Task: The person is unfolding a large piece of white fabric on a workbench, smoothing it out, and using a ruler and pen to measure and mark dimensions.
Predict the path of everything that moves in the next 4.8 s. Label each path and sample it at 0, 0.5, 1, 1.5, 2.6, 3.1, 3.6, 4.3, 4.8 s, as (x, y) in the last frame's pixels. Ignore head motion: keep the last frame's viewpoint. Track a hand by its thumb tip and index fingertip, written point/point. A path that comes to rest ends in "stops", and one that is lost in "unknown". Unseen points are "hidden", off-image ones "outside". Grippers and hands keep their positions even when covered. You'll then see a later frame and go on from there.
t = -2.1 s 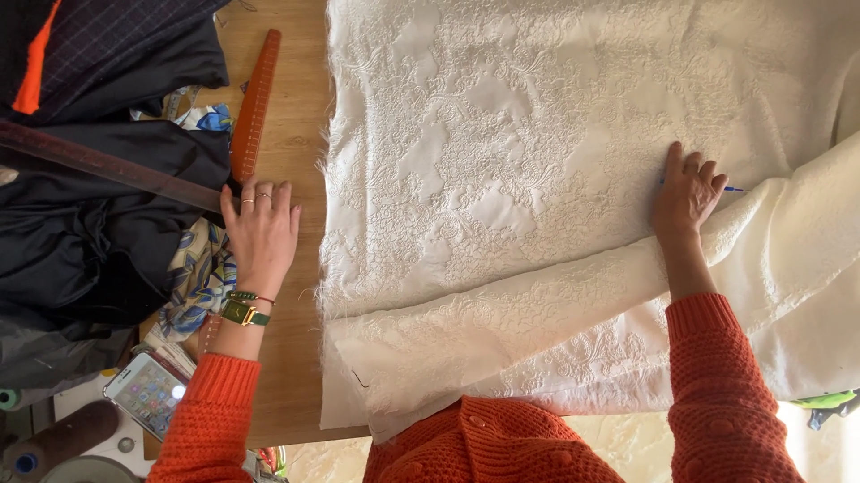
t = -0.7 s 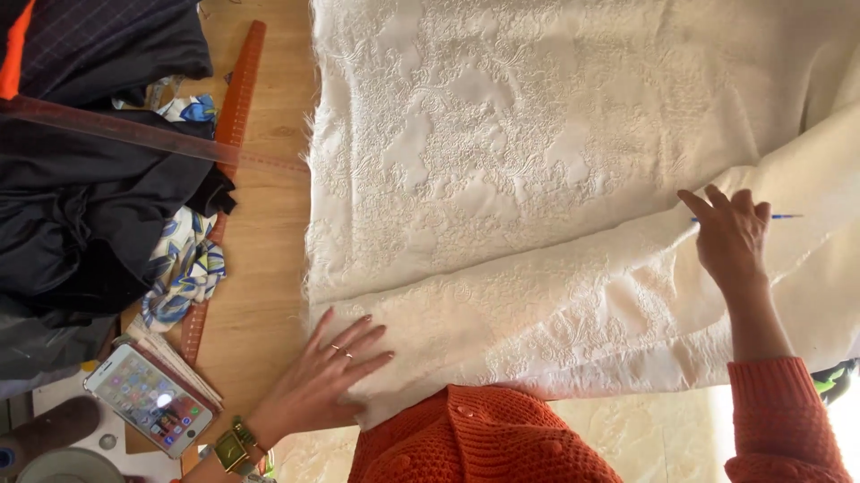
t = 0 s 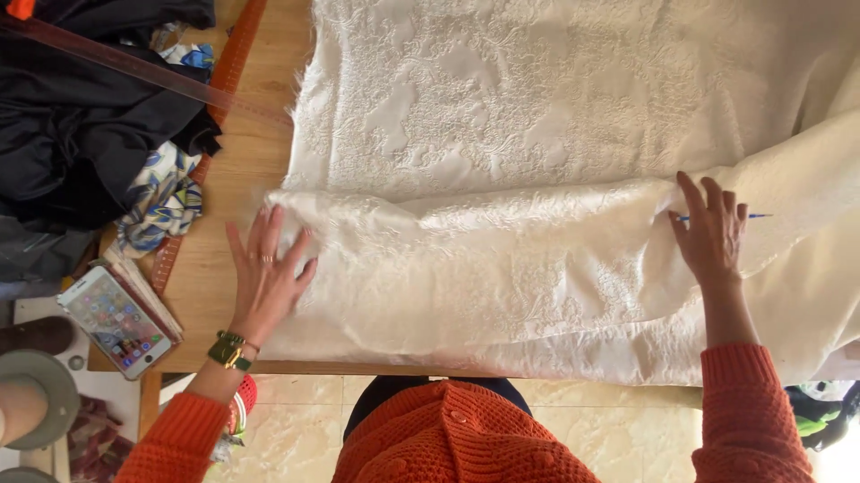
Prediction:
white textured fabric: (564, 201) (568, 215) (575, 222) (581, 180) (571, 142) (566, 168) (574, 159) (535, 174) (535, 174)
clear ruler with red markings: (138, 68) (138, 68) (138, 68) (138, 68) (138, 68) (138, 68) (138, 68) (78, 37) (86, 33)
thin blue pen: (748, 216) (777, 289) (797, 298) (858, 150) (729, 236) (723, 251) (757, 278) (661, 320) (664, 326)
left hand: (316, 259)/(303, 226) (358, 371)/(360, 335) (307, 343)/(320, 328) (261, 56)/(256, 63) (409, 181)/(389, 141) (404, 175)/(380, 137) (349, 203)/(322, 168) (208, 82)/(210, 83) (144, 55)/(151, 57)
right hand: (670, 216)/(681, 179) (715, 278)/(707, 250) (734, 293)/(732, 257) (851, 115)/(841, 118) (659, 188)/(679, 166) (668, 203)/(687, 189) (701, 227)/(706, 216) (641, 306)/(667, 284) (596, 297)/(613, 270)

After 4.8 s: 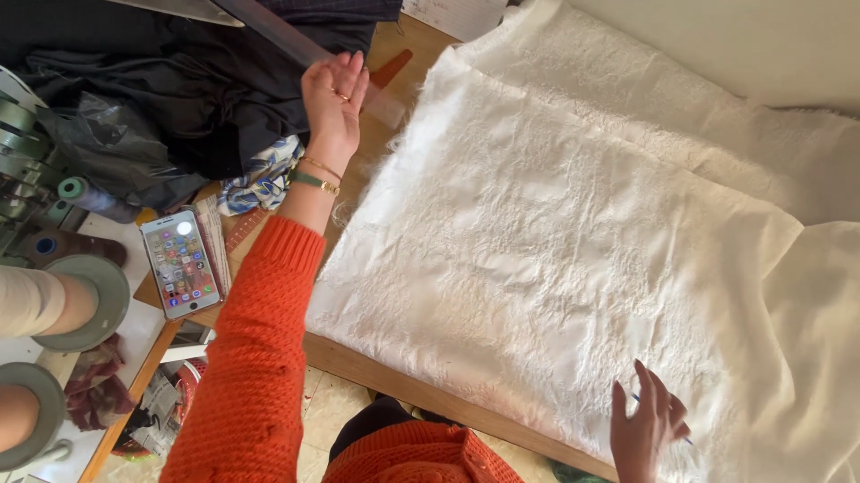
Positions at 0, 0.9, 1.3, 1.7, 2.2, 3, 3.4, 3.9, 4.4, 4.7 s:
clear ruler with red markings: (289, 40) (422, 221) (402, 196) (387, 223) (388, 219) (397, 211) (392, 213) (381, 207) (298, 205) (302, 175)
thin blue pen: (679, 433) (634, 347) (630, 350) (620, 353) (582, 348) (576, 347) (587, 348) (591, 348) (598, 353) (618, 368)
left hand: (329, 68)/(333, 72) (342, 331)/(345, 336) (348, 295)/(344, 285) (290, 306)/(290, 302) (295, 357)/(292, 361) (316, 363)/(309, 367) (318, 358)/(308, 364) (290, 339)/(296, 347) (245, 328)/(255, 335) (279, 316)/(254, 302)
right hand: (617, 387)/(638, 366) (578, 332)/(588, 305) (574, 332)/(583, 306) (570, 336)/(580, 311) (536, 338)/(543, 311) (519, 335)/(526, 311) (523, 333)/(530, 310) (524, 330)/(529, 308) (531, 334)/(537, 314) (555, 341)/(564, 320)

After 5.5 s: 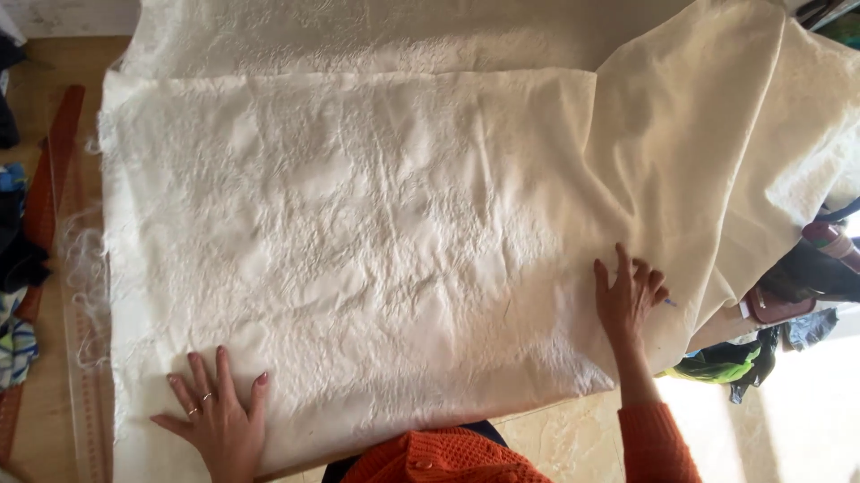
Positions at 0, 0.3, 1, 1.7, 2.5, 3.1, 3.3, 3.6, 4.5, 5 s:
white textured fabric: (450, 201) (461, 192) (443, 186) (428, 189) (435, 203) (435, 206) (435, 203) (437, 209) stops
thin blue pen: (668, 302) (713, 169) (722, 148) (717, 18) (723, 75) (676, 43) (601, 49) (498, 54) (658, 326) (673, 337)
left hand: (269, 376)/(226, 345) (355, 258)/(333, 221) (392, 154)/(373, 114) (340, 102)/(319, 69) (338, 102)/(317, 70) (338, 102)/(316, 69) (339, 103)/(317, 71) (340, 105)/(318, 71) (351, 331)/(324, 293) (308, 374)/(280, 339)
right hand: (601, 259)/(619, 242) (634, 140)/(673, 129) (672, 129)/(677, 107) (663, 15)/outside (681, 41)/(679, 53) (639, 49)/(630, 3) (561, 68)/(551, 28) (498, 49)/(491, 23) (611, 287)/(615, 275) (627, 293)/(622, 292)

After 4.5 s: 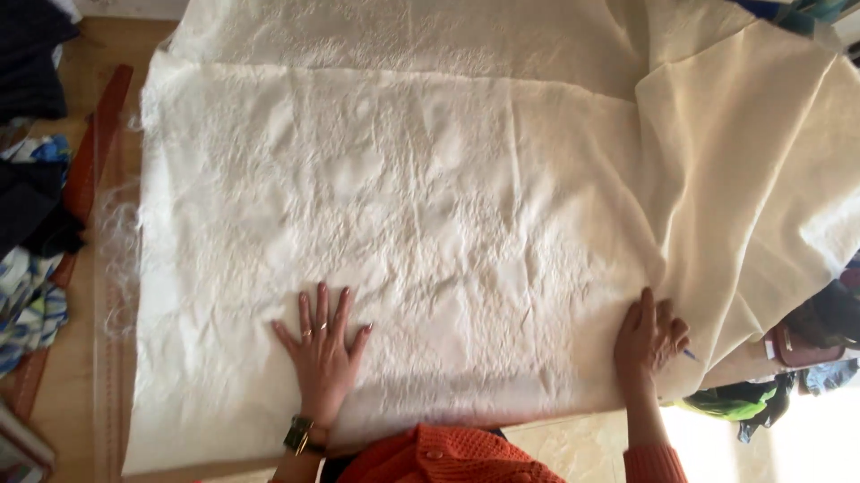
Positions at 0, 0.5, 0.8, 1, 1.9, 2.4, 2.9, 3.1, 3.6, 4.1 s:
white textured fabric: (470, 215) (466, 211) (481, 209) (481, 209) (481, 209) (472, 212) (465, 208) (467, 207) (483, 196) (476, 206)
thin blue pen: (687, 353) (701, 365) (692, 363) (652, 370) (683, 352) (700, 148) (688, 72) (695, 54) (664, 209) (649, 227)
left hand: (372, 328)/(349, 287) (326, 367)/(302, 329) (201, 431)/(151, 413) (165, 443)/(112, 437) (251, 427)/(207, 404) (563, 411)/(559, 358) (583, 417)/(596, 365) (583, 414)/(597, 363) (499, 320)/(487, 284) (366, 282)/(326, 251)
right hand: (639, 307)/(644, 295) (655, 315)/(649, 314) (647, 314)/(648, 305) (604, 322)/(613, 310) (628, 305)/(640, 290) (649, 159)/(646, 144) (639, 96)/(639, 84) (648, 77)/(651, 64) (590, 194)/(601, 175) (583, 209)/(597, 190)

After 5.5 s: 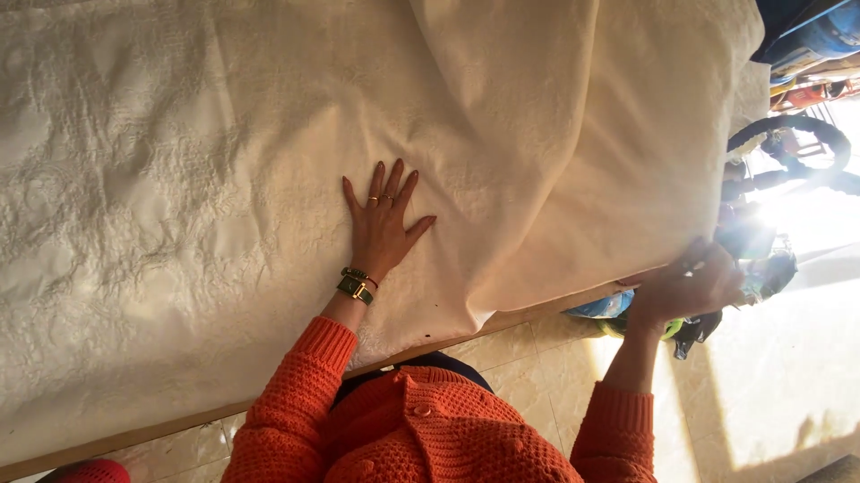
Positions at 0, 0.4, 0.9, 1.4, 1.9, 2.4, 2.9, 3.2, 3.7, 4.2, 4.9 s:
white textured fabric: (363, 174) (342, 175) (337, 170) (327, 167) (321, 159) (302, 138) (309, 159) (311, 157) (305, 140) (328, 156) (322, 153)
thin blue pen: hidden hidden hidden hidden outside (386, 55) outside outside outside outside hidden
left hand: (434, 217)/(414, 172) (436, 215)/(420, 178) (433, 186)/(422, 145) (428, 185)/(410, 138) (375, 134)/(368, 110) (366, 130)/(355, 111) (364, 118)/(350, 99) (366, 125)/(359, 106) (381, 85)/(369, 51) (407, 76)/(392, 45) (413, 72)/(391, 53)
right hand: (709, 248)/(685, 260) (610, 237)/(624, 226) (571, 238)/(577, 244) (602, 252)/(613, 251) (395, 8)/outside (373, 63)/(358, 71) (426, 14)/outside outside outside outside outside

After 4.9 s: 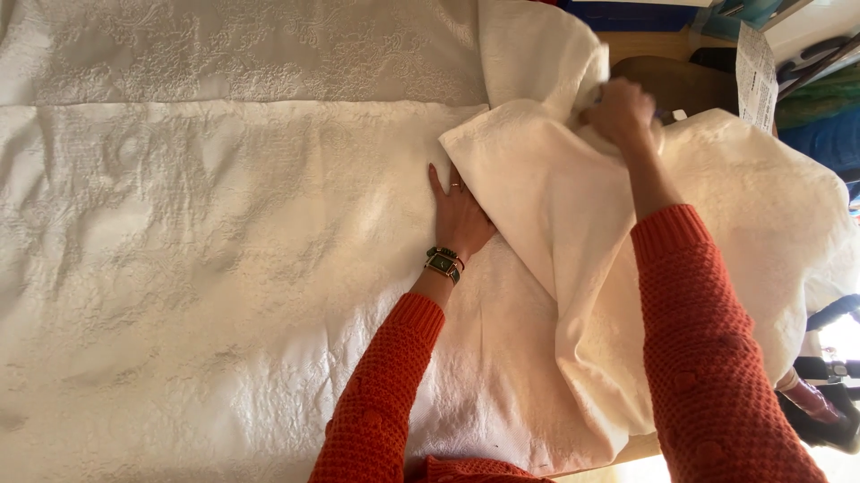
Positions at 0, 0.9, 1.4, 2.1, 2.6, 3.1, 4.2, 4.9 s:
white textured fabric: (390, 241) (391, 243) (385, 237) (391, 257) (384, 267) (351, 313) (274, 343) (174, 369)
thin blue pen: hidden (644, 126) (552, 92) (562, 349) (581, 360) (598, 370) hidden (573, 452)
left hand: (508, 207)/(487, 183) (510, 199)/(488, 151) (519, 200)/(501, 148) (472, 304)/(461, 263) (474, 326)/(461, 281) (412, 444)/(390, 405) outside outside
right hand: (591, 117)/(604, 106) (566, 145)/(567, 125) (513, 107)/(490, 96) (498, 333)/(499, 304) (581, 428)/(597, 411) (524, 341)/(527, 322) (583, 454)/(586, 435) (523, 390)/(525, 378)

